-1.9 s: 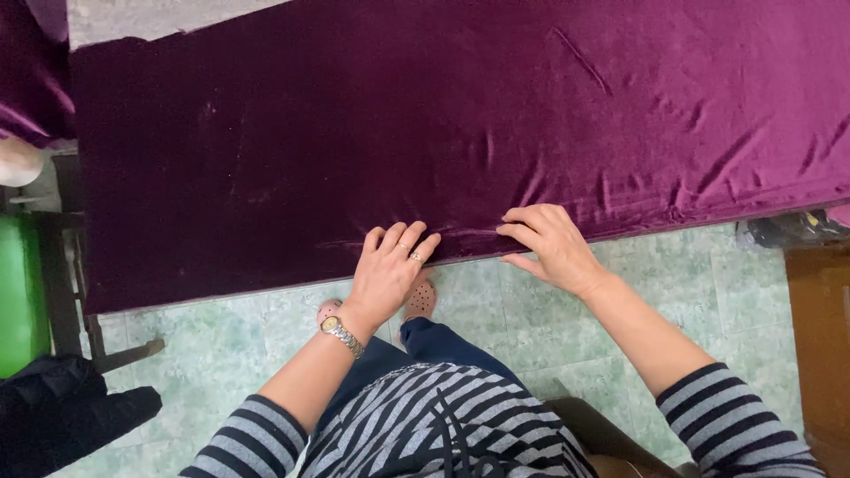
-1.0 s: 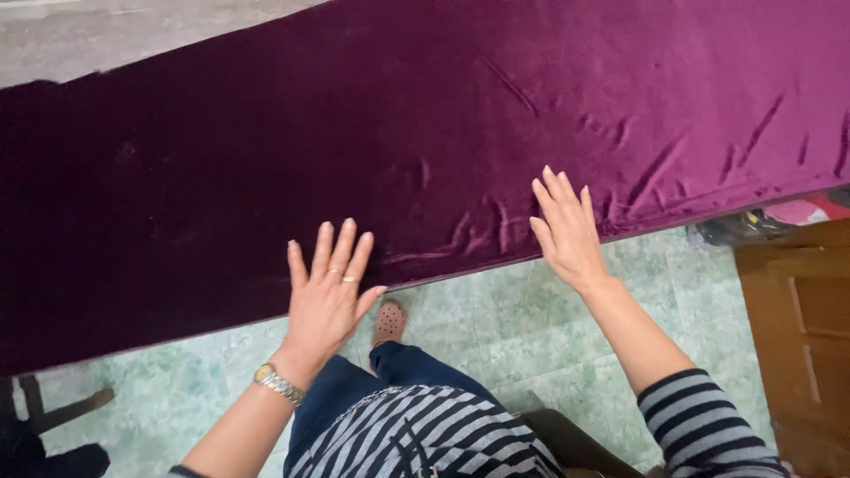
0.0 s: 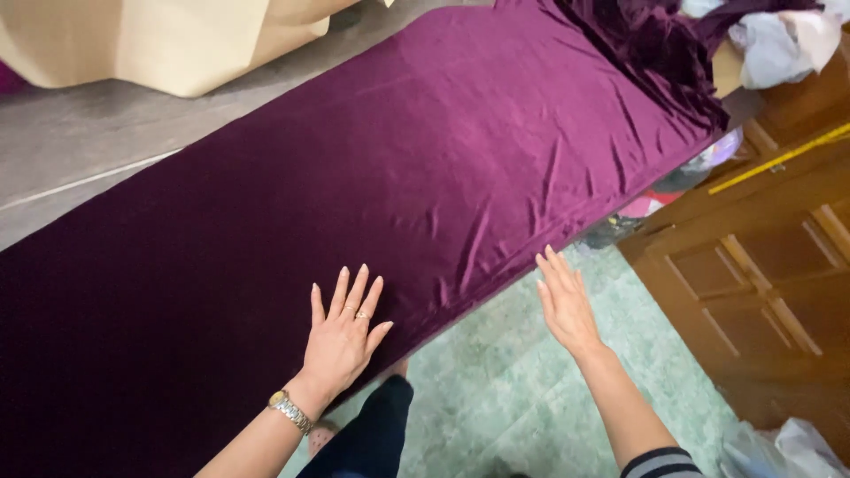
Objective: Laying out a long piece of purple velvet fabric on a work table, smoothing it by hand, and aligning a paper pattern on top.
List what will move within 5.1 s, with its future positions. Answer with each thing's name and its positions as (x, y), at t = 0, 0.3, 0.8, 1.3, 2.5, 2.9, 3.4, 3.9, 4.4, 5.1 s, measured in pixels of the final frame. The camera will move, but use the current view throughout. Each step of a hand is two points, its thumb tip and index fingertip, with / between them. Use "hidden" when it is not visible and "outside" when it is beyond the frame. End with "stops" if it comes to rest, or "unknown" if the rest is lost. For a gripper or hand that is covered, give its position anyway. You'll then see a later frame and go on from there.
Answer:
long purple velvet fabric: (305, 246) (344, 209) (383, 176) (435, 163) (515, 140) (508, 134) (539, 118) (563, 110) (547, 124) (557, 126)
left hand: (389, 323)/(381, 278) (418, 259)/(409, 223) (434, 241)/(423, 201) (521, 228)/(505, 190) (582, 204)/(571, 171) (580, 187)/(571, 151) (622, 129)/(606, 107) (624, 125)/(603, 106) (705, 151)/(697, 123) (661, 142)/(651, 116)
right hand: (539, 281)/(536, 255) (531, 220)/(527, 195) (544, 213)/(541, 186) (583, 176)/(577, 149) (660, 138)/(650, 120) (684, 114)/(677, 98) (677, 110)/(670, 90) (680, 117)/(671, 97) (688, 119)/(678, 98) (689, 107)/(682, 89)

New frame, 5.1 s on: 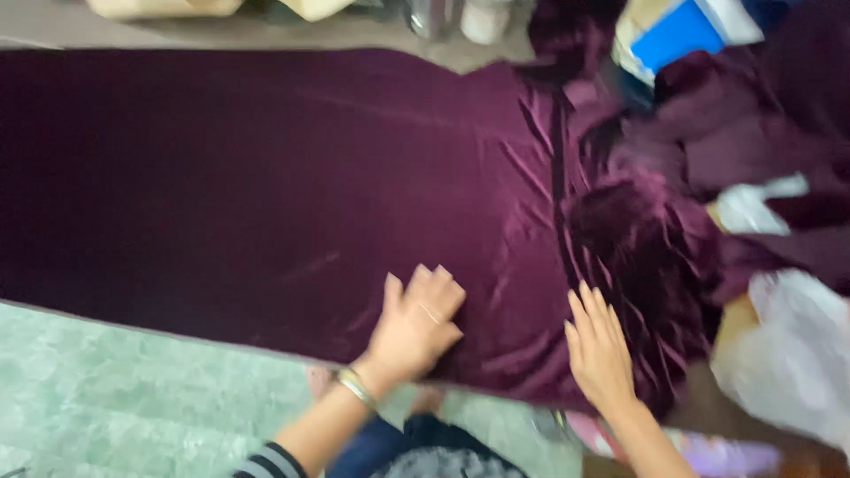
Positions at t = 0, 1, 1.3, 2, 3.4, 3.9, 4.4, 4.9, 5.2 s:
long purple velvet fabric: (266, 199) (356, 214) (359, 217) (341, 203) (218, 187) (218, 186) (225, 193) stops
left hand: (456, 331)/(458, 288) (422, 304)/(422, 265) (436, 307)/(436, 266) (452, 273)/(451, 229) unknown
right hand: (568, 327)/(571, 294) (582, 344)/(584, 313) (582, 354)/(581, 321) (608, 332)/(602, 311) (554, 264)/(554, 272) (553, 261)/(555, 264) (552, 264)/(555, 268) (548, 269)/(551, 275) (546, 268)/(550, 275)

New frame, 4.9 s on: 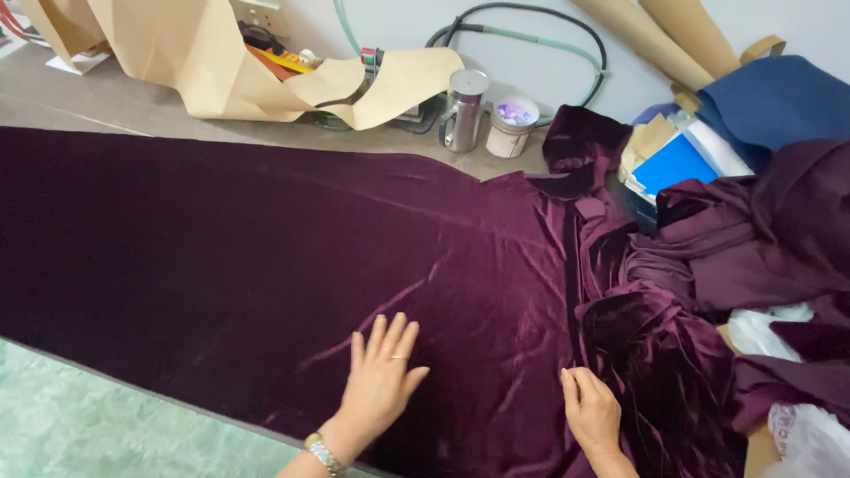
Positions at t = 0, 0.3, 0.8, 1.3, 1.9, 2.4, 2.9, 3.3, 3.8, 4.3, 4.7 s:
long purple velvet fabric: (279, 279) (274, 277) (269, 270) (312, 229) (312, 249) (345, 282) (375, 327) (385, 335) (376, 334) (369, 332) (367, 333)
left hand: (425, 369)/(414, 324) (369, 356)/(356, 316) (362, 296)/(356, 266) (396, 189)/(400, 171) (396, 183)/(397, 164) (352, 327)/(355, 296) outside/(400, 461) outside/(410, 471) outside/(437, 471) outside/(435, 452) outside/(433, 455)
right hand: (564, 376)/(567, 382) (562, 375)/(566, 382) (546, 297)/(544, 298) (566, 193)/(568, 197) (546, 232)/(550, 222) (605, 419)/(595, 398) outside outside outside outside outside

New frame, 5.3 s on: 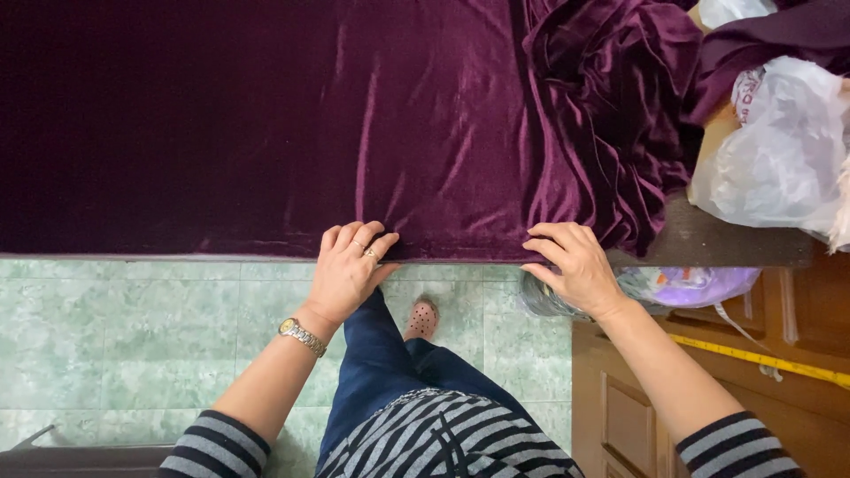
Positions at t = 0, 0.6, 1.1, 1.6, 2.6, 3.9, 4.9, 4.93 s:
long purple velvet fabric: (266, 126) (270, 123) (266, 124) (234, 121) (174, 123) (58, 117) (4, 106) (6, 103)
left hand: (397, 265)/(395, 235) (393, 262)/(397, 244) (385, 261)/(396, 253) (341, 267)/(340, 241) (289, 262)/(296, 253) (183, 262)/(180, 238) (69, 258)/(72, 246) (69, 258)/(71, 245)
right hand: (525, 265)/(529, 247) (554, 265)/(557, 249) (559, 264)/(560, 255) (442, 271)/(441, 248) (430, 266)/(429, 253) (285, 263)/(281, 241) (253, 263)/(246, 250) (251, 263)/(246, 249)

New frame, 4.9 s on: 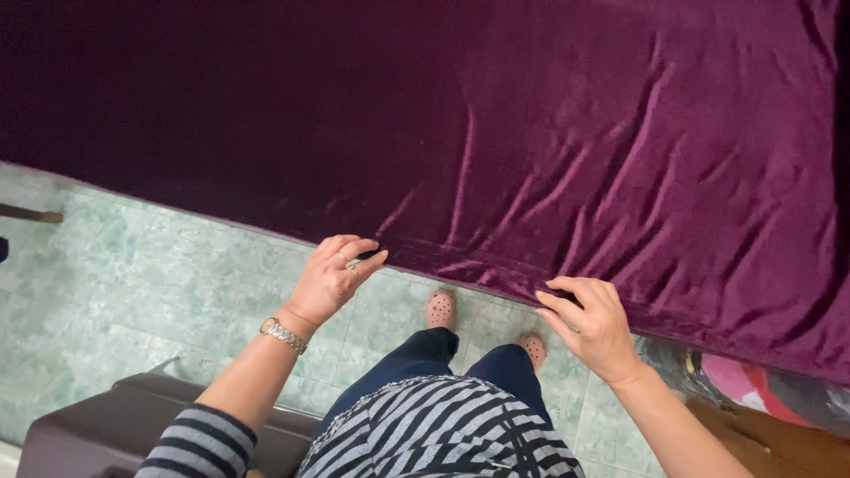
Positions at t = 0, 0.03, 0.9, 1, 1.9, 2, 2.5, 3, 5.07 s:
long purple velvet fabric: (412, 133) (416, 131) (453, 133) (458, 126) (429, 131) (426, 132) (355, 118) (349, 84) (349, 84)
left hand: (378, 264)/(386, 255) (380, 264)/(387, 254) (502, 218)/(520, 163) (500, 211)/(516, 156) (557, 141)/(562, 94) (556, 142)/(567, 89) (499, 122)/(490, 67) (317, 198)/(299, 169) unknown
right hand: (542, 310)/(540, 296) (542, 310)/(541, 296) (806, 294)/(847, 277) (828, 294)/outside (806, 273)/(845, 255) (805, 275)/(848, 256) (782, 139)/(813, 105) (519, 73)/(514, 46) outside

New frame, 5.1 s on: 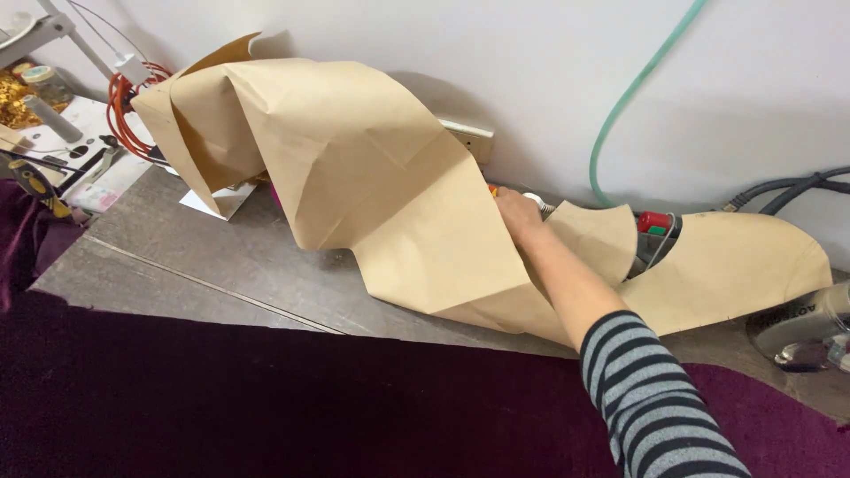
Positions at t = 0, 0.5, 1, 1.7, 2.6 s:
yellow ruler: (494, 191) (572, 185) (732, 327) outside outside
right hand: (488, 209)/(488, 206) (552, 187)/(541, 174) outside outside outside

